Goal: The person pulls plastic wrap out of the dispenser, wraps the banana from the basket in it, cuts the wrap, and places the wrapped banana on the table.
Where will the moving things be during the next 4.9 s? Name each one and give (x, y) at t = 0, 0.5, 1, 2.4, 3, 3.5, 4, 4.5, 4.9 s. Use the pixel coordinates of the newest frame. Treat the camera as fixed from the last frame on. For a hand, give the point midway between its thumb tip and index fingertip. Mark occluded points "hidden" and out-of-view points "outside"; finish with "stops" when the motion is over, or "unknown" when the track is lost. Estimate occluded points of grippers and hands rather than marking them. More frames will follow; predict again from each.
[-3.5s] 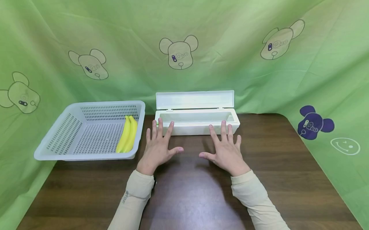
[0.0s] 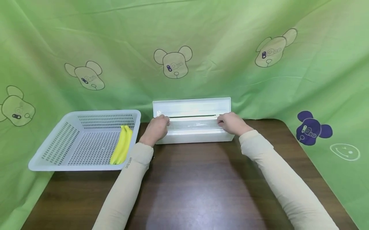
clear plastic wrap: (194, 125) (193, 125) (194, 125) (194, 124) (194, 123) (195, 121) (194, 119) (194, 117) (194, 115)
left hand: (176, 125) (178, 123) (174, 127) (172, 125) (172, 121) (172, 118) (171, 115) (171, 111) (171, 107)
right hand: (230, 125) (228, 121) (228, 121) (233, 118) (234, 114) (235, 111) (236, 108) (236, 104) (237, 100)

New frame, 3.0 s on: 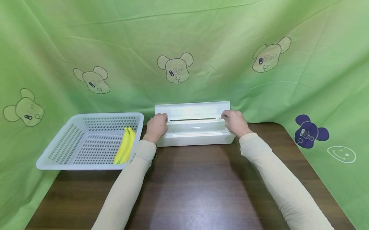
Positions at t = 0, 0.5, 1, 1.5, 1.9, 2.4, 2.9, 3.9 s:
clear plastic wrap: (195, 125) (195, 123) (195, 121) (195, 119) stops
left hand: (174, 123) (173, 120) (173, 118) (172, 113) (173, 109) (175, 107) stops
right hand: (233, 117) (234, 114) (235, 111) (235, 107) (236, 104) (235, 103) (235, 103) (232, 107)

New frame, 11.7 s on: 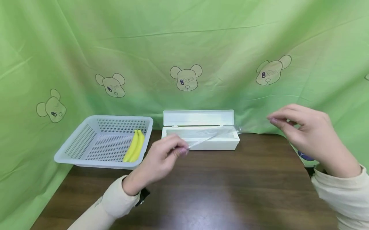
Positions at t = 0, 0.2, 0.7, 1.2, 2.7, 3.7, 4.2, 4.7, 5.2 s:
clear plastic wrap: hidden (207, 146) (209, 173) (207, 183) (203, 177) stops

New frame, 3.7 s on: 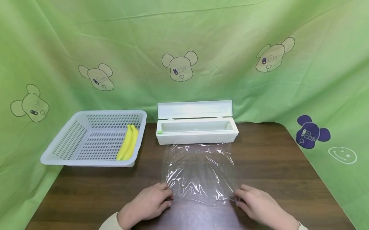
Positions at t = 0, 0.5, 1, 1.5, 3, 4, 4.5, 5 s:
bunch of two yellow bananas: (129, 143) (129, 143) (129, 143) (129, 143) (129, 143) (129, 144) (126, 142) (121, 141)
left hand: (181, 201) (180, 200) (178, 197) (175, 194) (146, 126) (141, 124) (129, 128) (121, 130)
right hand: (245, 201) (247, 194) (245, 138) (239, 128) stops

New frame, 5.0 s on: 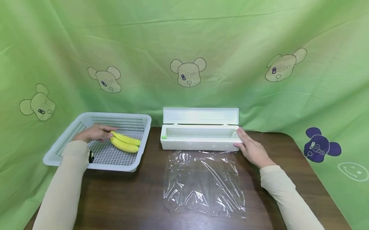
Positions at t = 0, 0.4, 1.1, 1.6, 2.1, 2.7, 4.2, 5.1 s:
bunch of two yellow bananas: (125, 143) (123, 145) (119, 145) (119, 138) (118, 134) (119, 125) (166, 136) (185, 149)
left hand: (125, 133) (125, 137) (124, 132) (121, 126) (119, 123) (118, 116) (161, 126) (182, 141)

